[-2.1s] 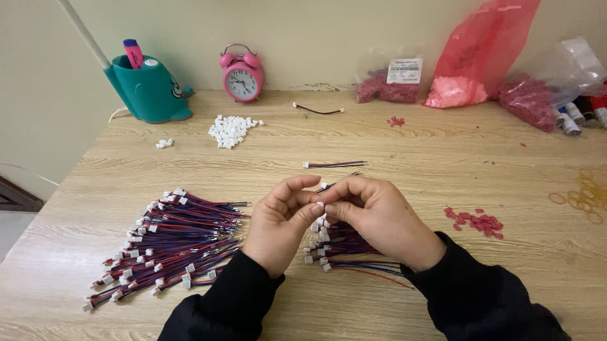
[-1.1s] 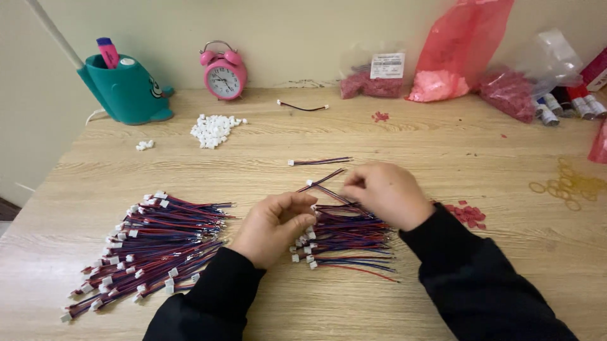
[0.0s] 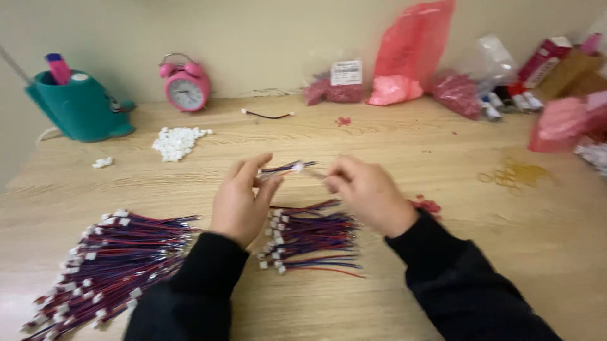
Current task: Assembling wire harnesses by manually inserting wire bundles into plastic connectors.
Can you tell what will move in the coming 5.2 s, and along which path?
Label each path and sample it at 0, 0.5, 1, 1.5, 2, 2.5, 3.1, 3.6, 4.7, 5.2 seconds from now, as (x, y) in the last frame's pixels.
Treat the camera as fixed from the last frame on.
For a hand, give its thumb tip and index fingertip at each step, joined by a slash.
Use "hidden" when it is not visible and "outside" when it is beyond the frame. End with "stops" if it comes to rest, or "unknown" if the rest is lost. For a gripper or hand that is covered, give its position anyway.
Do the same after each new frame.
wire harness with white connector: (275, 170) (286, 197) (287, 201) (282, 202) (278, 202) (277, 202) (281, 202) (269, 203) (268, 213) (271, 215)
wire harness with white connector: (318, 174) (280, 174) stops
small red plastic clip: hidden hidden (366, 222) (359, 230) (359, 226) (378, 244) (380, 262) (346, 226) (276, 208) (276, 210)
left hand: (278, 182)/(269, 159) (246, 195)/(250, 190) (250, 198)/(256, 194) (252, 199)/(255, 193) (255, 201)/(259, 192) (254, 201)/(258, 193) (252, 200)/(256, 191) (262, 201)/(263, 194) (270, 210)/(268, 191) (271, 209)/(268, 190)
right hand: (329, 180)/(326, 179) (403, 190)/(404, 192) (385, 187)/(391, 189) (364, 234)/(361, 227) (362, 225)/(365, 227) (374, 220)/(374, 220) (381, 262)/(382, 254) (351, 225)/(344, 224) (271, 212)/(267, 206) (273, 212)/(268, 206)

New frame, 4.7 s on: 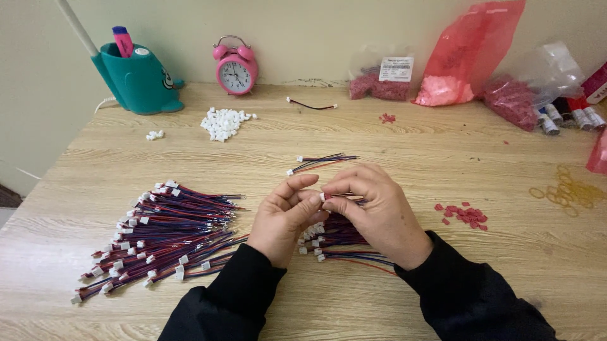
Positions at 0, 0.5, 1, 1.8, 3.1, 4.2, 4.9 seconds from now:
wire harness with white connector: (321, 164) (321, 164) (321, 164) (321, 164) (335, 170) (339, 187) (329, 193)
small red plastic clip: hidden hidden hidden hidden hidden (364, 189) (336, 190)
left hand: (317, 197)/(315, 179) (319, 197)/(316, 178) (326, 207)/(322, 177) (288, 178)/(284, 163) (308, 190)/(305, 180) (312, 188)/(313, 180) (318, 194)/(318, 184)
right hand: (324, 200)/(320, 193) (325, 200)/(320, 193) (326, 209)/(322, 202) (364, 179)/(356, 176) (443, 222)/(444, 219) (371, 193)/(362, 187) (338, 195)/(330, 186)

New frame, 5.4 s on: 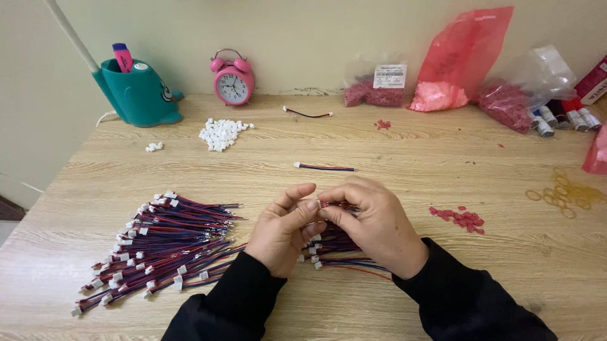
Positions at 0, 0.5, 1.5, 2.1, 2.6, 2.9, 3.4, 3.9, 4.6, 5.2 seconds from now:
wire harness with white connector: (325, 168) (325, 168) (325, 168) (321, 169) (330, 159) (335, 200) (325, 193) (326, 191) (327, 191) (313, 198)
left hand: (314, 204)/(314, 190) (316, 205)/(315, 188) (328, 213)/(323, 183) (297, 169)/(297, 160) (306, 177)/(302, 171) (305, 201)/(305, 195) (293, 197)/(296, 189) (292, 194)/(295, 187) (291, 194)/(294, 185) (293, 193)/(299, 186)
right hand: (322, 208)/(318, 201) (322, 211)/(318, 204) (328, 210)/(325, 205) (446, 196)/(442, 191) (429, 208)/(434, 209) (443, 199)/(447, 202) (435, 219)/(436, 217) (432, 223)/(435, 218) (434, 216)/(434, 212) (324, 202)/(319, 200)

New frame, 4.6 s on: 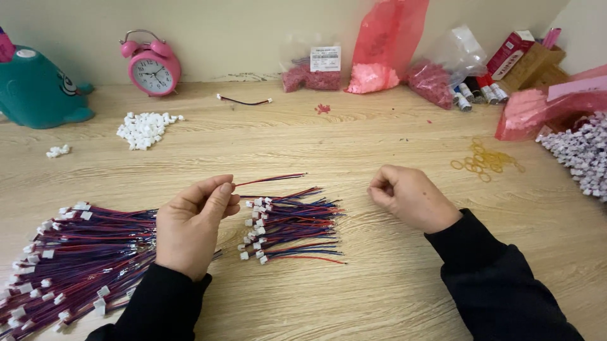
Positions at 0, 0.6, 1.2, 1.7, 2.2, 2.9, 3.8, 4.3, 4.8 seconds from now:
wire harness with white connector: (266, 180) (247, 189) (266, 188) (263, 191) (267, 196) (269, 193) (269, 201) (261, 215) (276, 187)
small red plastic clip: hidden hidden (259, 181) (247, 190) (254, 199) (249, 196) hidden hidden hidden
left hand: (226, 188)/(229, 178) (229, 186)/(235, 178) (249, 196)/(247, 184) (243, 194)/(238, 178) (249, 202)/(244, 185) (245, 196)/(239, 181) (253, 208)/(248, 177) (255, 219)/(255, 188) (238, 194)/(237, 170)
right hand: (372, 193)/(372, 190) (257, 192)/(251, 190) (262, 183)/(253, 175) (249, 193)/(240, 189) (251, 203)/(246, 199) (249, 202)/(243, 192) (255, 209)/(252, 207) (254, 214)/(254, 218) (274, 183)/(265, 181)

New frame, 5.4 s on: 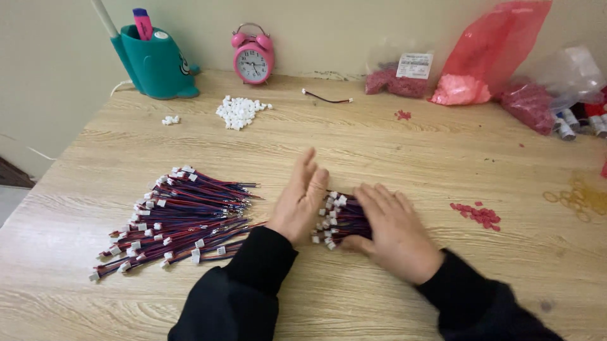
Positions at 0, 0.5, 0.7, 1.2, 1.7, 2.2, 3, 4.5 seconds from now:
small bundle of wire harnesses: (351, 220) (350, 223) (347, 216) (379, 222) (370, 235) (353, 244) (347, 261) (347, 261)
large bundle of wire harnesses: (182, 220) (182, 220) (182, 220) (176, 222) (169, 211) (168, 213) (171, 200) (363, 148)
left hand: (324, 170)/(314, 150) (186, 266)/(174, 227) (161, 331)/(154, 299) (220, 270)/(201, 204) (190, 315)/(167, 226) (123, 285)/(64, 219) (192, 208)/(143, 206) (271, 211)/(281, 180)
right hand: (338, 245)/(352, 190) (351, 247)/(363, 198) (356, 232)/(360, 202) (369, 235)/(392, 202) (390, 261)/(358, 216) (327, 273)/(316, 244) (206, 213)/(193, 178) (439, 150)/(429, 143)

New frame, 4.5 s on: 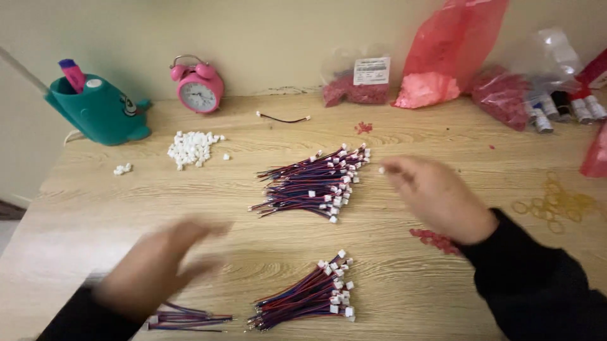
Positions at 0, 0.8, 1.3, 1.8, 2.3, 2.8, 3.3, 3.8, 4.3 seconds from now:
small bundle of wire harnesses: (308, 296) (308, 296) (308, 296) (308, 296) (308, 296) (308, 296) (323, 294) (309, 329) (305, 327)
bunch of a few wire harnesses: (188, 318) (215, 261) (314, 221) (260, 260) (264, 259) (231, 244) (276, 244) (268, 240) (293, 215)
small white plastic connector: (381, 170) (389, 160) (332, 156) (218, 170) (225, 164) stops
left hand: (218, 265)/(227, 230) (212, 261)/(208, 260) (310, 223)/(304, 218) (260, 263)/(254, 254) (263, 265)/(252, 260) (230, 258)/(225, 257) (267, 213)/(272, 211) (261, 208)/(261, 208) (297, 214)/(287, 197)
right hand: (387, 178)/(379, 168) (388, 161)/(392, 159) (330, 160)/(325, 158) (207, 175)/(212, 174) (275, 232)/(293, 222) (287, 230)/(292, 228) (314, 296)/(317, 257) (308, 339)/(304, 305) (319, 322)/(302, 305)

